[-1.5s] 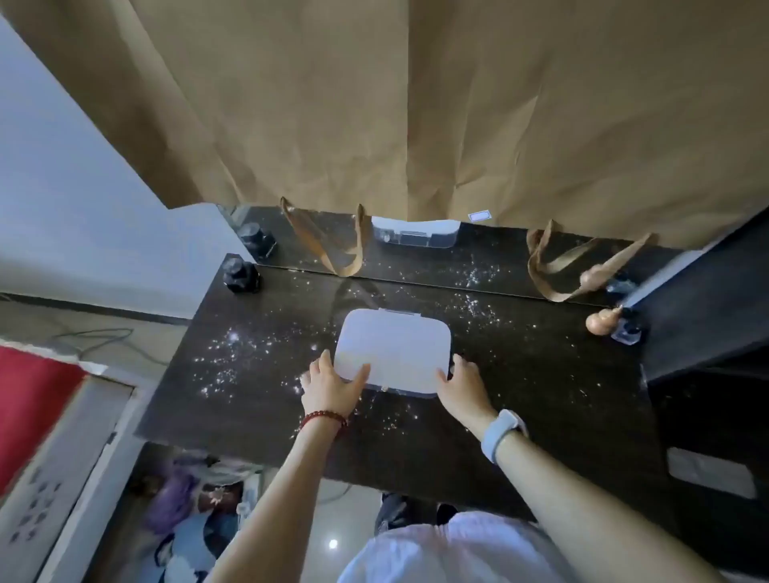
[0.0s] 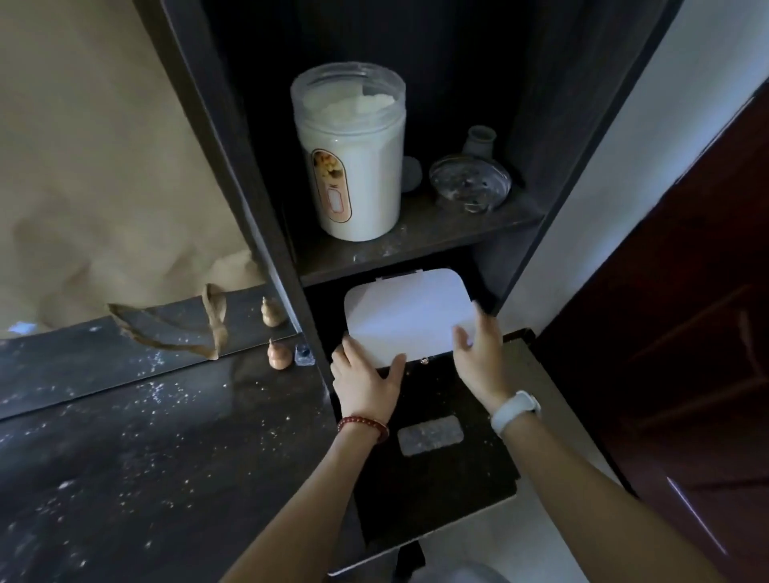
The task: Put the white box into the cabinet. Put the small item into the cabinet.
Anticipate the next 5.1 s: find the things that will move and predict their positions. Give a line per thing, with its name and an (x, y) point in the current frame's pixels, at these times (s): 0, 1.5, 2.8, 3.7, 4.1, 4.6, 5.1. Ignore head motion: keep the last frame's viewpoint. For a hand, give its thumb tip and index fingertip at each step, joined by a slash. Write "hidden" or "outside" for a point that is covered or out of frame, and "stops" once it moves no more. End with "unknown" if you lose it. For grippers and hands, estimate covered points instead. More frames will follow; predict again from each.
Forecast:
white lidded box: (408, 316) (417, 300) stops
clear flat plastic case: (430, 435) (411, 436) (416, 297) stops
small orange gourd: (279, 355) (279, 355) (272, 353) (277, 396) (335, 417) (358, 358) (374, 330)
small clear glass bottle: (304, 355) (304, 355) hidden (334, 428) (397, 411) (440, 392) (459, 381)
left hand: (402, 353)/(344, 330) (359, 481)/(326, 446) (208, 432)/(210, 414) (276, 377)/(276, 362) (334, 422)/(346, 396) (378, 357)/(356, 352) (393, 331)/(375, 330)
right hand: (455, 324)/(472, 296) (425, 457)/(428, 428) (284, 377)/(291, 339) (321, 431)/(331, 402) (383, 418)/(390, 391) (427, 397)/(431, 372) (447, 383)/(450, 360)

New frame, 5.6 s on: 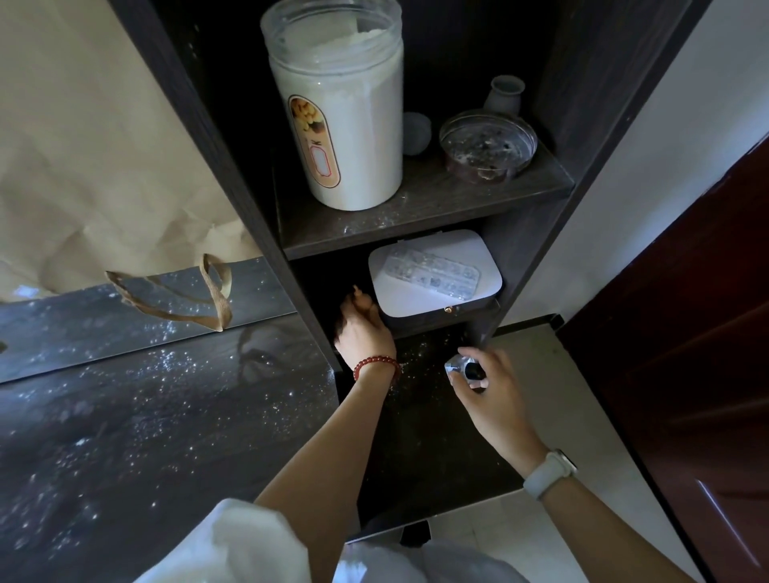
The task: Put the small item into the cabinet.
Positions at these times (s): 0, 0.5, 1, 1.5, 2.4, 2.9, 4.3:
small clear glass bottle: (467, 370) (442, 358) (345, 339) (341, 331) stops
left hand: (370, 310)/(345, 292) (381, 346)/(357, 319) (320, 337)/(304, 310) (317, 333)/(306, 308) outside outside outside
right hand: (452, 371)/(456, 347) (428, 368)/(434, 339) (353, 354)/(349, 332) (357, 391)/(351, 348) outside/(67, 551) outside outside

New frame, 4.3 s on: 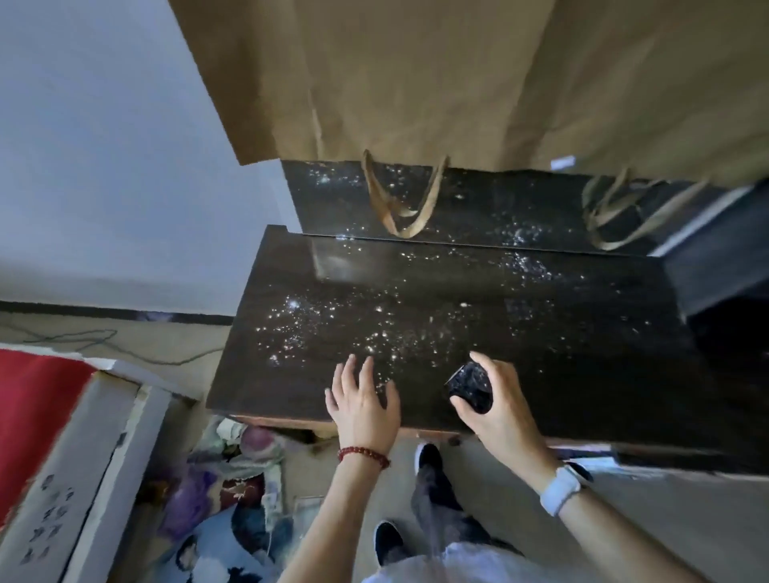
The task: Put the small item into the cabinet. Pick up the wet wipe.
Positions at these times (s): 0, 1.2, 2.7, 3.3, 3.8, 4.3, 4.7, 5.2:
black ink bottle: (471, 386) outside hidden hidden hidden hidden hidden hidden
left hand: (389, 380)/(368, 357) outside outside unknown
right hand: (453, 401)/(467, 354) outside outside unknown

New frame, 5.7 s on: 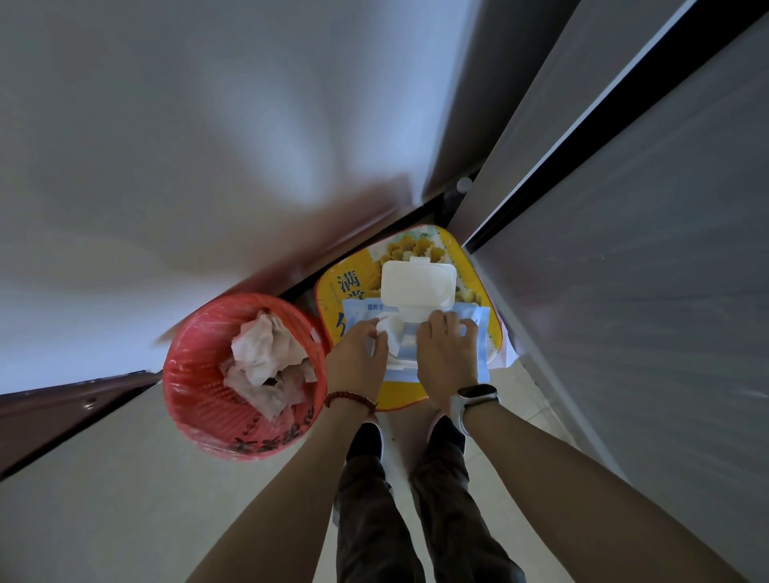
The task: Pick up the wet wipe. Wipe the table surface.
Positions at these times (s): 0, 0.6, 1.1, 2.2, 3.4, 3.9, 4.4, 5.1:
white wet wipe: hidden hidden hidden (431, 332) (520, 257) hidden hidden hidden
left hand: (380, 328)/(378, 324) (374, 325)/(372, 333) (376, 327)/(371, 334) (374, 327)/(370, 335) (406, 344)/(384, 315) unknown
right hand: (434, 357)/(432, 355) (428, 331)/(433, 329) (411, 357)/(412, 348) (425, 322)/(424, 327) (559, 247)/(529, 263) unknown

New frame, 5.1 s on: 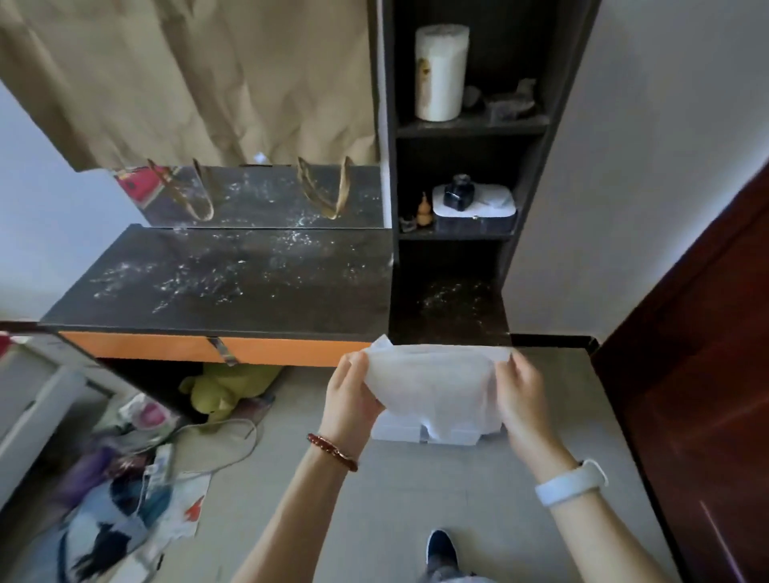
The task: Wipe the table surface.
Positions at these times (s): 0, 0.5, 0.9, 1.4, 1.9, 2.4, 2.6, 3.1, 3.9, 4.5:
white wet wipe: (435, 387) (345, 311) (310, 302) (290, 307) (353, 299) (340, 272) (347, 288) (373, 277) (304, 281) (280, 292)
left hand: (370, 353)/(383, 363) (291, 306)/(283, 312) (271, 289)/(262, 278) (246, 283)/(249, 284) (282, 296)/(278, 275) (284, 296)/(283, 283) (286, 300)/(282, 288) (286, 298)/(283, 284) (273, 294)/(272, 287) (227, 299)/(212, 292)
right hand: (498, 360)/(484, 373) (389, 277)/(383, 293) (352, 294)/(363, 275) (293, 301)/(297, 297) (339, 287)/(362, 291) (329, 265)/(342, 261) (335, 286)/(344, 274) (360, 272)/(378, 263) (292, 284)/(294, 267) (268, 297)/(263, 283)

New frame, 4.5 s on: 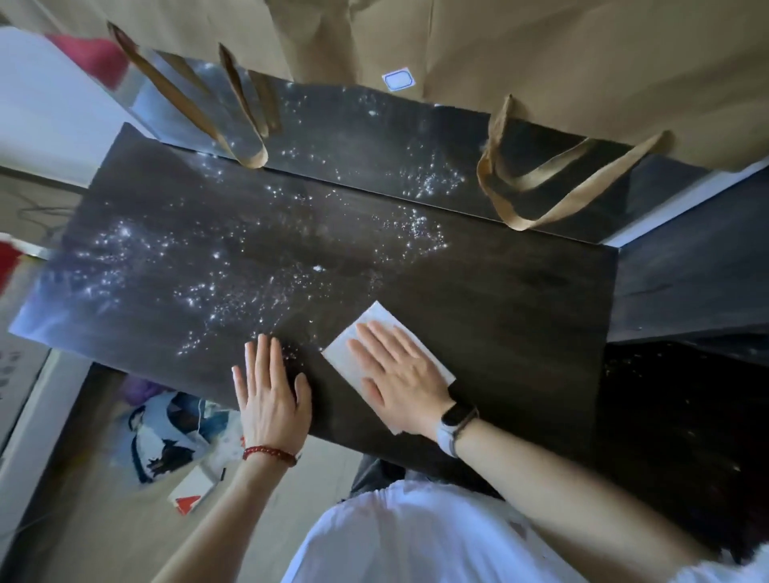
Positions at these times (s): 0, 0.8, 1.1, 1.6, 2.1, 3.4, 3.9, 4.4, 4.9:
white wet wipe: (387, 363) (429, 377) (254, 348) (311, 316) (376, 301) (344, 236) (399, 247) (244, 248) (196, 193)
left hand: (299, 373)/(271, 340) (258, 393)/(259, 358) (181, 394)/(190, 360) (153, 367)/(149, 328) (165, 331)/(161, 295) (219, 288)/(205, 255) (217, 287)/(207, 257) (127, 269)/(136, 254) (72, 243)/(71, 225)
right hand: (368, 375)/(357, 334) (405, 365)/(430, 333) (231, 347)/(255, 312) (291, 306)/(326, 284) (355, 286)/(397, 271) (323, 222)/(353, 207) (380, 225)/(417, 215) (218, 252)/(231, 221) (172, 177)/(212, 166)

